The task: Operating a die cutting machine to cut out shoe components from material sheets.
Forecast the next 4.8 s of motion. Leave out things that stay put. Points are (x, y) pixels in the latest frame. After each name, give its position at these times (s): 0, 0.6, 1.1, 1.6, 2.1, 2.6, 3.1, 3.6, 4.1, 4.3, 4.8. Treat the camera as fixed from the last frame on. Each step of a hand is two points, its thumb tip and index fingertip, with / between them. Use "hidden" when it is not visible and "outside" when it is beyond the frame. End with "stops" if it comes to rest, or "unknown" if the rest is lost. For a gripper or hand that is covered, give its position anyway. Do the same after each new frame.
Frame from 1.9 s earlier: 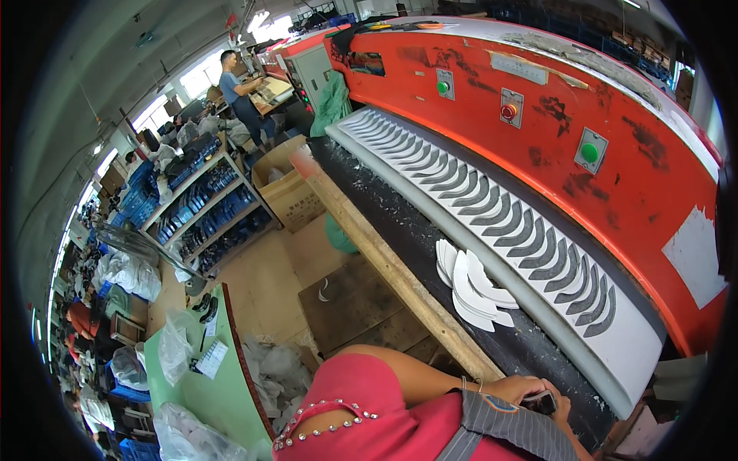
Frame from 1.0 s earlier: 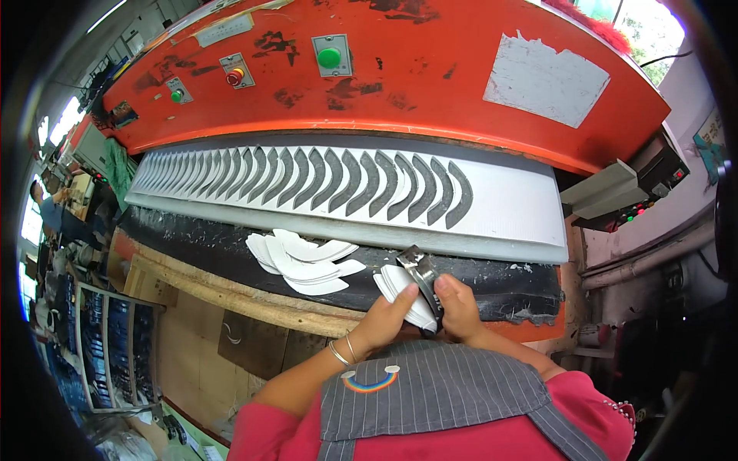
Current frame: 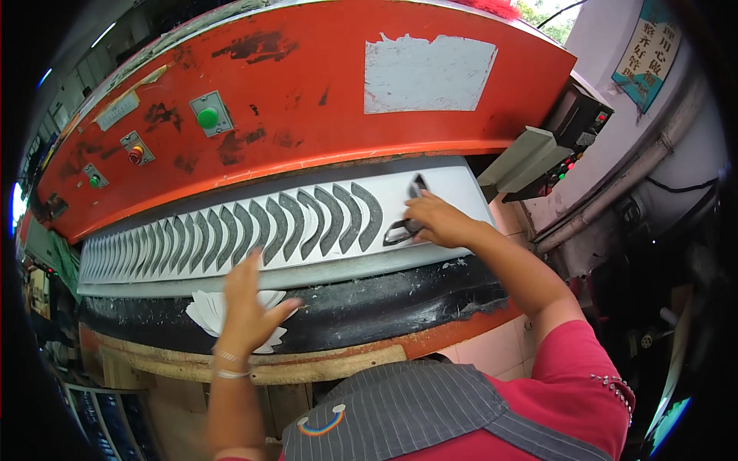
curved metal cutting die: (411, 212) (391, 211) (389, 211) (370, 184) (370, 184) (370, 184) (370, 184) (374, 212) (396, 303) (385, 330) (358, 356)
left hand: (293, 306)/(262, 257) (389, 256)/(376, 239) (387, 255)/(374, 232) (134, 207)/(115, 210) (125, 231)/(121, 221) (309, 294)/(307, 293) (340, 311)/(332, 306) (372, 280)/(363, 253) (396, 321)/(387, 292) (380, 342)/(373, 315) (356, 365)/(348, 341)
right hand: (417, 239)/(408, 218) (398, 243)/(394, 193) (399, 237)/(391, 190) (272, 217)/(272, 175) (227, 213)/(238, 200) (330, 314)/(323, 291) (367, 284)/(362, 276) (373, 233)/(365, 228) (397, 301)/(391, 279) (389, 329)/(372, 303) (365, 359)/(332, 332)

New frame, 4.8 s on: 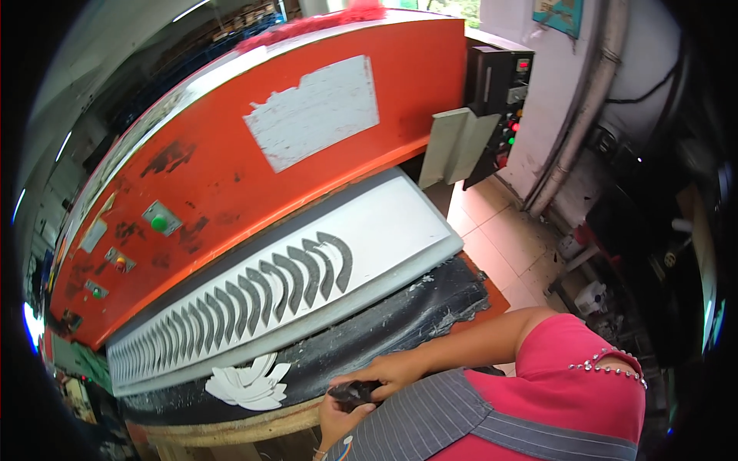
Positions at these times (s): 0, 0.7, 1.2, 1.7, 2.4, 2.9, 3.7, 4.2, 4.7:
curved metal cutting die: (354, 394) (340, 366) (336, 359) (416, 259) (222, 63) (243, 56) (226, 49) (251, 50) (362, 244)
stack of white curved cut pieces: hidden (307, 370) (332, 378) (295, 420) hidden hidden hidden hidden hidden
left hand: (372, 406)/(357, 384) (324, 361)/(322, 354) (326, 370)/(335, 358) (305, 429)/(294, 425) (208, 169)/(197, 140) (223, 86)/(212, 90) (212, 96)/(215, 90) (218, 86)/(217, 82) (357, 278)/(330, 250)
right hand: (375, 397)/(329, 379) (344, 366)/(339, 369) (352, 358)/(354, 374) (436, 241)/(415, 271) (214, 83)/(233, 65) (242, 73)/(260, 62) (225, 68)/(235, 63) (252, 61)/(279, 47) (404, 228)/(387, 231)

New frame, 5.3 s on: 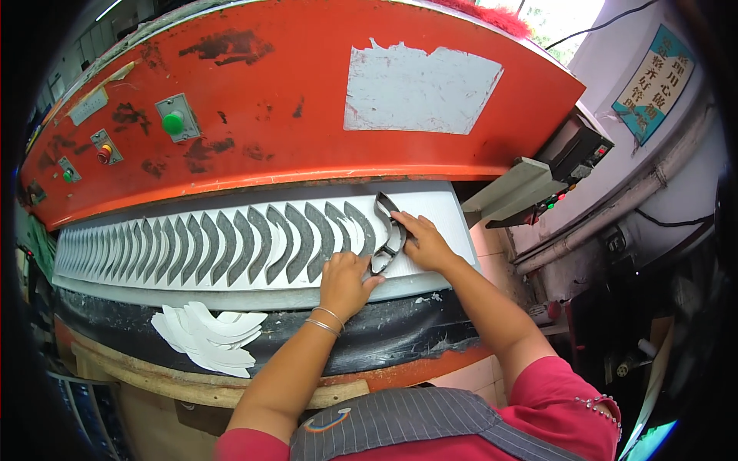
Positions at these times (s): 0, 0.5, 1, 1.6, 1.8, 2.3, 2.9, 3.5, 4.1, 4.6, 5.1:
curved metal cutting die: (391, 233) (384, 227) (364, 196) (364, 196) (364, 196) (364, 196) (389, 234) (461, 323) (400, 380) (396, 371) (373, 347)
stack of white curved cut pieces: hidden hidden hidden hidden hidden hidden hidden hidden hidden (349, 361) (337, 345)
left hand: (381, 278)/(367, 262) (384, 283)/(370, 263) (220, 232)/(199, 205) (78, 205)/(71, 194) (131, 243)/(133, 236) (289, 324)/(284, 324) (367, 320)/(363, 294) (408, 355)/(382, 307) (390, 392)/(380, 359) (395, 384)/(374, 360) (348, 344)/(358, 341)
right hand: (408, 242)/(394, 213) (407, 237)/(387, 211) (388, 229)/(376, 203) (192, 154)/(206, 143) (217, 245)/(225, 231) (314, 345)/(306, 324) (382, 255)/(378, 252) (431, 328)/(422, 287) (379, 376)/(357, 358) (373, 371)/(362, 352) (375, 336)/(372, 350)

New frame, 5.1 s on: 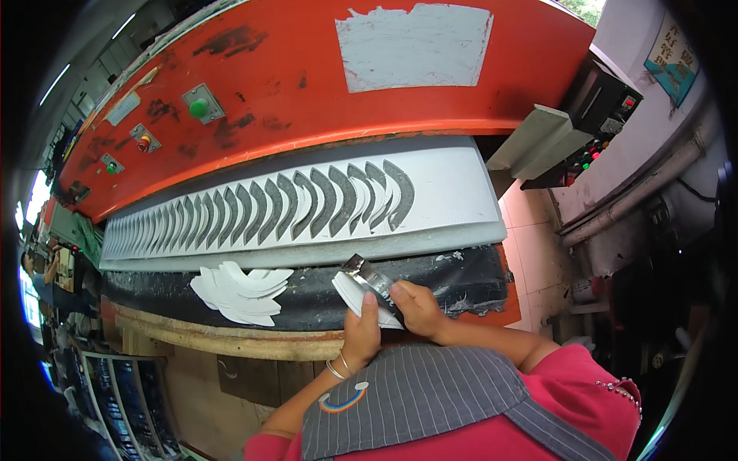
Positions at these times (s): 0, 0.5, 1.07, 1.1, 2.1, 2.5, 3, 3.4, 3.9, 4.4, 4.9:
curved metal cutting die: (375, 285) (505, 204) (421, 186) (421, 186) (397, 150) (397, 150) (397, 150) (397, 150) (397, 150) (427, 193) (464, 276)
stack of white curved cut pieces: (360, 300) (305, 338) (279, 299) stops
left hand: (366, 295)/(379, 294) (310, 344)/(301, 347) (407, 244)/(388, 215) (414, 240)/(394, 213) (407, 223)/(387, 192) (156, 187)/(139, 193) (140, 208)/(139, 204) (283, 278)/(281, 279) (297, 310)/(286, 318) (405, 283)/(407, 248) (431, 316)/(425, 280)
right hand: (393, 287)/(392, 303) (520, 202)/(496, 221) (440, 207)/(421, 185) (438, 212)/(422, 182) (440, 198)/(435, 154) (287, 205)/(287, 167) (232, 182)/(236, 161) (329, 301)/(327, 275) (366, 309)/(362, 302) (423, 229)/(418, 224) (442, 294)/(436, 257)

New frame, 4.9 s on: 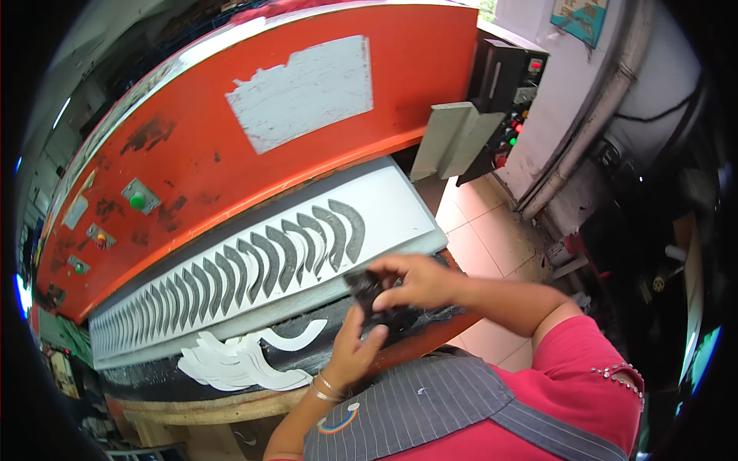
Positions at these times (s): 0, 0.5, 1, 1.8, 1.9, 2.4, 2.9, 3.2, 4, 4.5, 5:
curved metal cutting die: (371, 295) (374, 358) (329, 329) (423, 235) (435, 203) (366, 213) (372, 218) (373, 213) (348, 203) stops
stack of white curved cut pieces: hidden hidden (291, 333) (286, 375) (270, 374) hidden hidden hidden hidden hidden hidden
left hand: (381, 327)/(366, 296) (381, 376)/(368, 351) (325, 328)/(318, 319) (266, 378)/(263, 368) (243, 371)/(236, 365) (354, 272)/(333, 246) (381, 259)/(365, 244) (382, 251)/(366, 237) (88, 311)/(76, 320) (177, 334)/(177, 328) (288, 342)/(286, 339)
right hand: (379, 307)/(367, 275) (378, 360)/(347, 345) (334, 335)/(319, 325) (427, 234)/(410, 249) (431, 209)/(427, 211) (386, 230)/(364, 218) (388, 247)/(376, 211) (390, 242)/(376, 206) (157, 279)/(154, 247) (234, 327)/(235, 309) (307, 353)/(297, 336)

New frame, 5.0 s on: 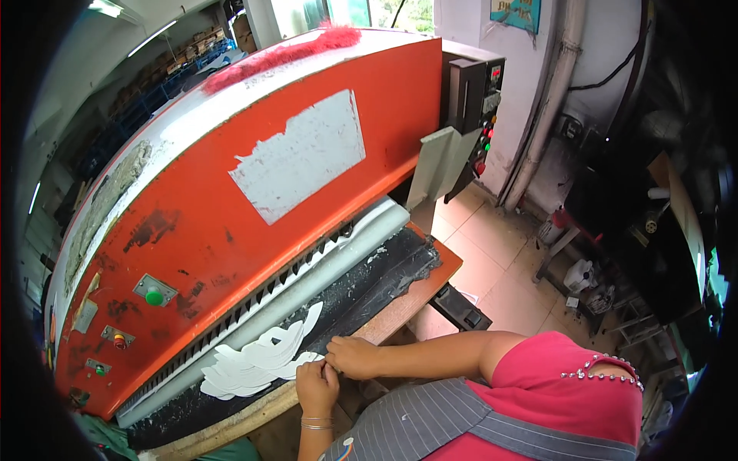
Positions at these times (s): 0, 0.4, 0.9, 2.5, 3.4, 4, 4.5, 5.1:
curved metal cutting die: (345, 230) (345, 230) (381, 256) (389, 366) (471, 224) (396, 237) stops
stack of white curved cut pieces: hidden hidden hidden (375, 380) (352, 433) hidden hidden hidden
left hand: (329, 367)/(326, 365) (362, 393)/(355, 394) (405, 314)/(394, 294) (400, 369)/(396, 369) (341, 434)/(331, 426) (403, 306)/(381, 291) (418, 279)/(400, 269) (417, 276)/(400, 266)
right hand: (346, 373)/(335, 361) (387, 350)/(378, 345) (398, 278)/(396, 276) (411, 372)/(395, 370) (486, 210)/(469, 234) (411, 233)/(393, 240) (421, 272)/(396, 236) (421, 269)/(396, 233)

